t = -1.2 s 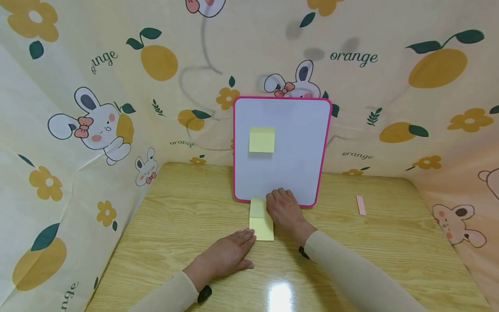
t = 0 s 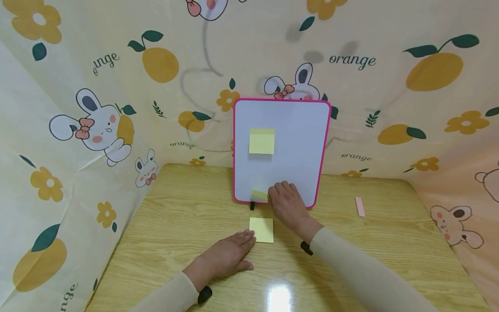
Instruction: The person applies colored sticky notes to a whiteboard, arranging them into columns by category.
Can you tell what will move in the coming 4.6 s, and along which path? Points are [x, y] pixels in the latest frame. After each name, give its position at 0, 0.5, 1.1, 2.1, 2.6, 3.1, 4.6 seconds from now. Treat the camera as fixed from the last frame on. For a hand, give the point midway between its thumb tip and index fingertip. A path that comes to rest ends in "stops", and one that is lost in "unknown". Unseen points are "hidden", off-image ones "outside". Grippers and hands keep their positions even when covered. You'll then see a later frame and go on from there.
yellow square sticky note: [263, 197] [260, 175] [258, 167] [258, 168] [258, 172] [258, 172] [262, 174]
right hand: [277, 196] [276, 181] [275, 173] [273, 176] [267, 180] [265, 176] [270, 178]

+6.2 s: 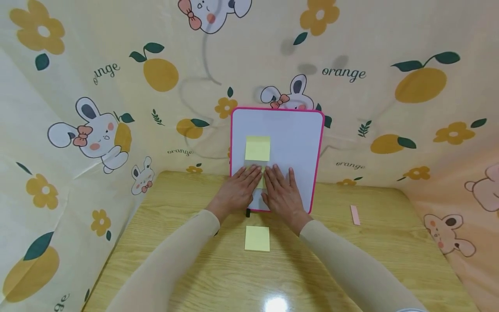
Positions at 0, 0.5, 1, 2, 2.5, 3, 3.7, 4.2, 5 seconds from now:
yellow sticky note pad: [257, 238] [257, 238] [257, 238] [257, 238] [257, 238] [257, 238] [257, 238] [250, 229] [249, 229]
right hand: [269, 183] [267, 184] [265, 184] [267, 199] [278, 210] [280, 237] [273, 257] [265, 248] [284, 238]

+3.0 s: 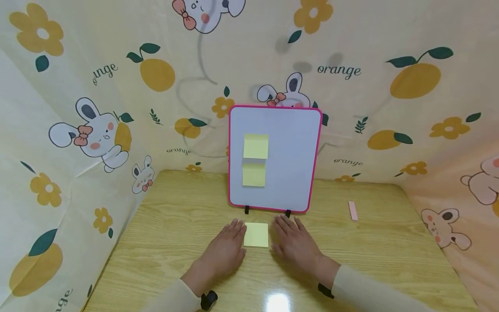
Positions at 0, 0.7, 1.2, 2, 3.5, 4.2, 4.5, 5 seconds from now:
yellow sticky note pad: [256, 235] [256, 234] [249, 226] stops
narrow pink sticky note pad: [353, 211] [353, 211] [353, 211] [353, 211] [352, 213] [319, 223] [301, 229] [282, 231]
right hand: [278, 233] [271, 252] [264, 244] [282, 235] [348, 224] [319, 237] [302, 243] [282, 247]

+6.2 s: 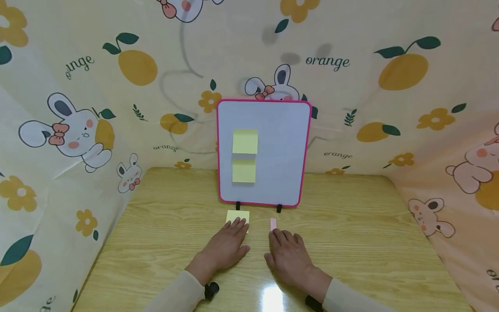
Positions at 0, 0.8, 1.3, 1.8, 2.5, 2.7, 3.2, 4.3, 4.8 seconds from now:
left hand: [253, 235] [269, 236] [272, 230] unknown
right hand: [273, 242] [275, 245] [276, 245] [278, 243] [279, 240] [279, 239] [279, 237] stops

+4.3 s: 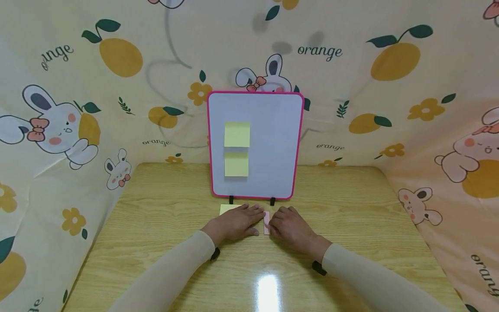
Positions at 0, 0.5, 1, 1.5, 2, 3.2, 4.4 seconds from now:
pink sticky note strip: hidden hidden [267, 217] [267, 217] [266, 216] [267, 215] [272, 194]
right hand: [275, 226] [273, 228] [276, 220] [276, 219] [275, 219] [275, 217] [280, 195]

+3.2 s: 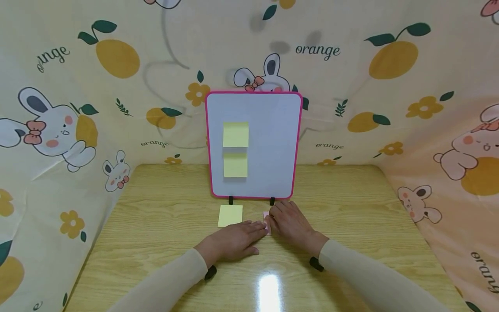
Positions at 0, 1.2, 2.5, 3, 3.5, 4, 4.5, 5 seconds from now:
pink sticky note strip: [267, 215] [271, 194] [272, 132] [272, 131] [272, 131] [271, 135] [272, 139] [272, 140]
right hand: [275, 217] [280, 195] [284, 137] [283, 136] [282, 137] [281, 142] [278, 147] [278, 154]

